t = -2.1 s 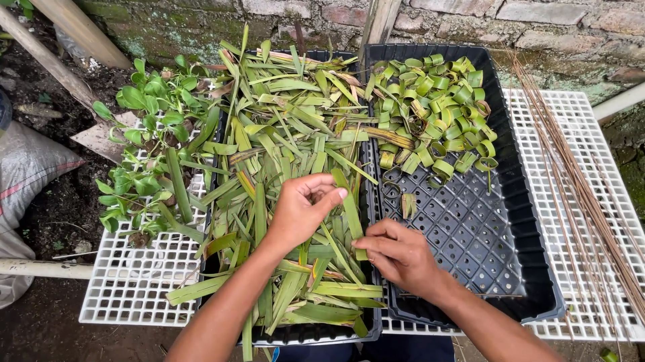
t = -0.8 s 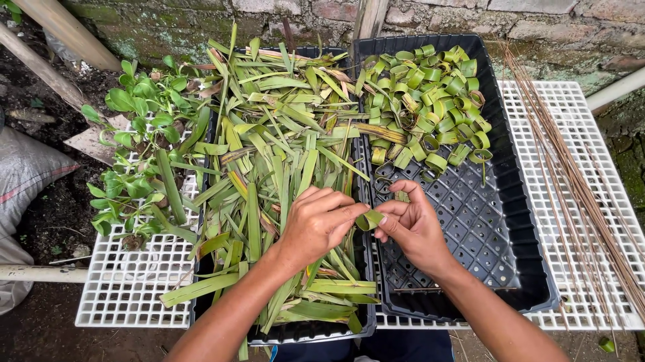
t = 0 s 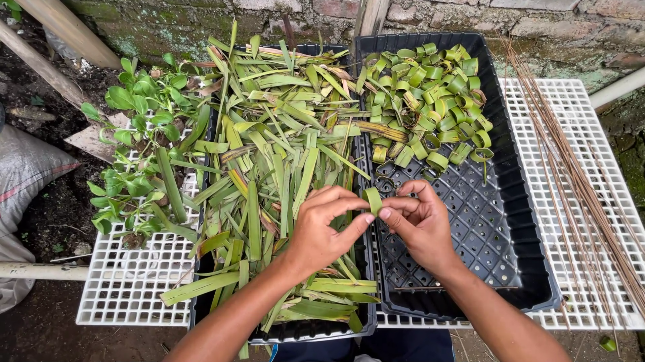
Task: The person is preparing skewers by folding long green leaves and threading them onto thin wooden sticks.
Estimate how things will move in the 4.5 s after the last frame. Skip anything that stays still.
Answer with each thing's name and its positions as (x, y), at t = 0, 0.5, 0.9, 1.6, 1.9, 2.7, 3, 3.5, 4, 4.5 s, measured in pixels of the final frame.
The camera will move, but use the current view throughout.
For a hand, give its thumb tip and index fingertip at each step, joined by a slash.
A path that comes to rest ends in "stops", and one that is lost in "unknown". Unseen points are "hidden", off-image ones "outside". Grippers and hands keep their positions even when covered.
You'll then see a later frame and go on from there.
light green leaf strip: (374, 200) (353, 186) (360, 197) (356, 192) (353, 192) (366, 202) (367, 208) (370, 209) (362, 190) (371, 197)
thin wooden stick: (423, 289) (423, 289) (423, 289) (396, 249) (373, 193) (449, 234) (449, 239) (445, 241) (371, 204) (447, 225)
left hand: (369, 213)/(371, 209) (355, 196)/(358, 192) (356, 207)/(363, 201) (355, 204)/(362, 192) (349, 203)/(357, 189) (356, 209)/(369, 203) (355, 212)/(369, 211) (358, 214)/(372, 213) (353, 207)/(358, 198) (360, 206)/(370, 204)
right hand: (382, 211)/(399, 195) (391, 205)/(401, 192) (407, 270)/(405, 262) (412, 255)/(418, 257) (381, 201)/(374, 197) (375, 214)/(374, 216) (377, 216)/(375, 224) (377, 218)/(375, 227) (372, 203)/(367, 203) (372, 206)/(371, 208)

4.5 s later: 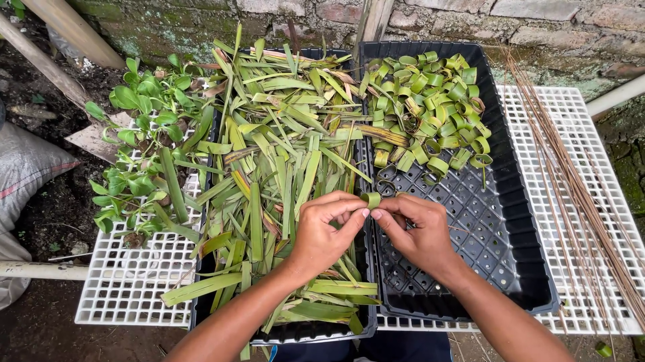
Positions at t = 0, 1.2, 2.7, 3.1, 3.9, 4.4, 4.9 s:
light green leaf strip: (373, 200) (371, 205) (371, 206) (369, 202) (354, 199) (359, 195) (364, 191)
thin wooden stick: (450, 227) (454, 206) (454, 212) (459, 217) (376, 210) (376, 196) (401, 183)
left hand: (362, 209)/(372, 207) (360, 211)/(370, 208) (358, 213)/(375, 212) (369, 217)/(377, 212) (347, 210)/(356, 212) (304, 166)/(309, 159) (352, 205)/(362, 196)
right hand: (374, 209)/(373, 211) (383, 206)/(379, 210) (381, 209)/(378, 214) (376, 215)/(376, 212) (389, 216)/(375, 208) (390, 206)/(381, 195) (372, 202)/(369, 197)

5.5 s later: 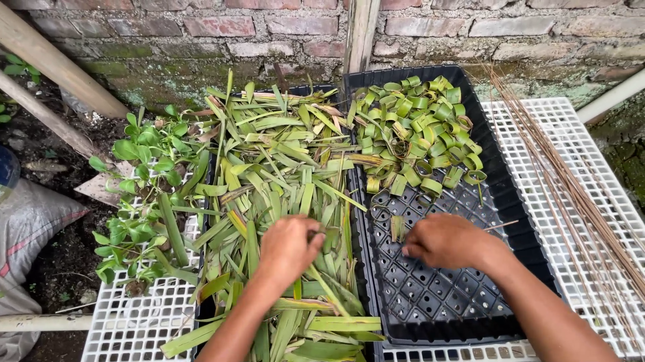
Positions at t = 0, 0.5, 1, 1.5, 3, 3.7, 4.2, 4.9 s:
thin wooden stick: (491, 228) (484, 252) (403, 293) (392, 285) (382, 277) stops
yellow-green leaf strip: hidden hidden (276, 185) (296, 208) hidden hidden hidden hidden
olive green leaf strip: hidden hidden hidden hidden hidden (246, 173) (194, 159) (288, 215)
long leaf strip with orange tip: (328, 290) (280, 335) stops
left hand: (319, 241)/(320, 244) (288, 230)/(272, 241) (282, 191)/(281, 188) (313, 236)/(286, 201) (256, 217)/(279, 198) (253, 191)/(272, 186) (215, 186)/(232, 184) (257, 184)/(256, 173)
right hand: (406, 252)/(425, 260) (405, 290)/(423, 295) (411, 292)/(423, 293) (406, 291)/(414, 293) (399, 292)/(412, 293) stops

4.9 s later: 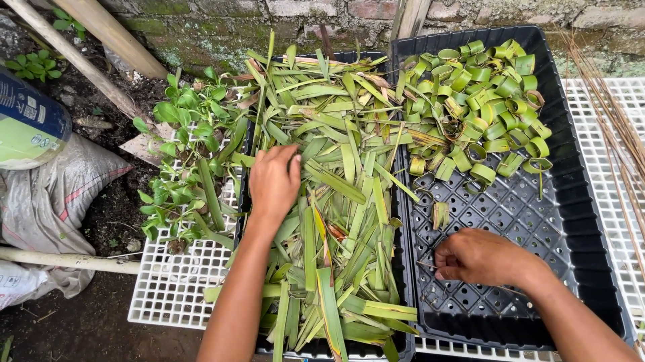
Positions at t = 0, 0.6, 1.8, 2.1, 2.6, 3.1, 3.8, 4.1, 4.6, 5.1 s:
thin wooden stick: (429, 266) (429, 267) (466, 295) stops
wide dark green leaf strip: hidden (280, 139) (380, 205) (390, 206) (391, 214) (390, 228) (397, 231) (402, 229) (407, 227) (409, 231)
left hand: (296, 156)/(296, 144) (289, 161)/(285, 159) (376, 215)/(378, 211) (386, 224)/(384, 212) (386, 224)/(385, 205) (389, 225)/(381, 194) (397, 228)/(401, 220) (400, 231)/(405, 219) (397, 230)/(406, 215) (394, 229)/(403, 215)
right hand: (438, 280)/(450, 280) (439, 281)/(450, 280) (401, 246)/(395, 239) (399, 258)/(393, 260) (400, 252)/(395, 243) (402, 264)/(397, 262) (408, 258)/(401, 247) (409, 255)/(401, 246) (406, 245)/(401, 252) (406, 247)/(409, 250)

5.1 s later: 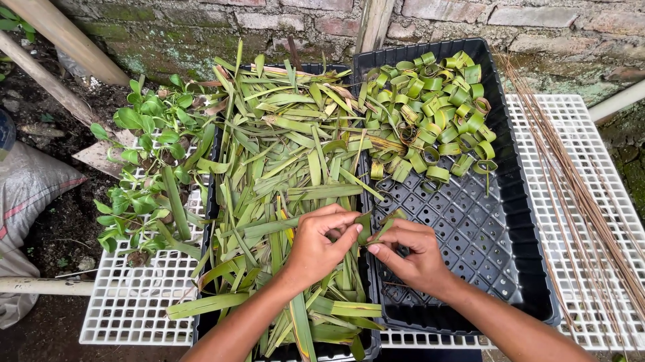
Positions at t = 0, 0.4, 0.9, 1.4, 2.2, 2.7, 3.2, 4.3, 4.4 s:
wide dark green leaf strip: (371, 228) (377, 227) (376, 241) (374, 240) (374, 232) (381, 229) stops
left hand: (357, 227)/(365, 213) (364, 245)/(361, 238) (376, 251)/(379, 249) (373, 239)/(380, 226) (372, 247)/(373, 215) (370, 252)/(382, 225) (373, 239)/(387, 242) (378, 245)/(381, 250) (379, 241)/(379, 246)
right hand: (368, 243)/(371, 246) (393, 223)/(388, 212) (383, 221)/(380, 210) (390, 223)/(376, 223) (381, 223)/(376, 210) (389, 218)/(398, 209) (394, 218)/(392, 212) (392, 242)/(387, 217) (392, 234)/(389, 213)

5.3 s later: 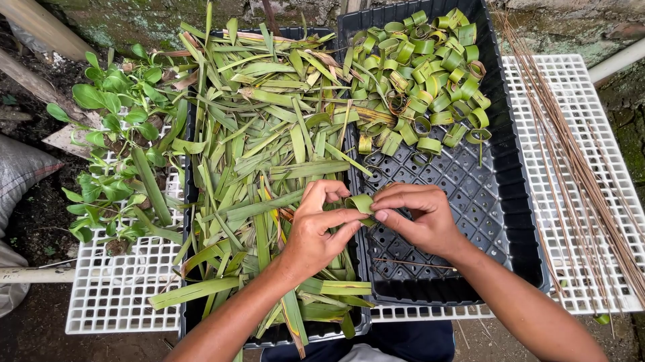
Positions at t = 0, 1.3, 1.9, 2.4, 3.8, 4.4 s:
right hand: (377, 210)/(371, 211) (373, 218)/(374, 198) (375, 205)/(371, 204) (373, 206)/(368, 199) (368, 205)/(362, 204) (367, 202)/(368, 206)

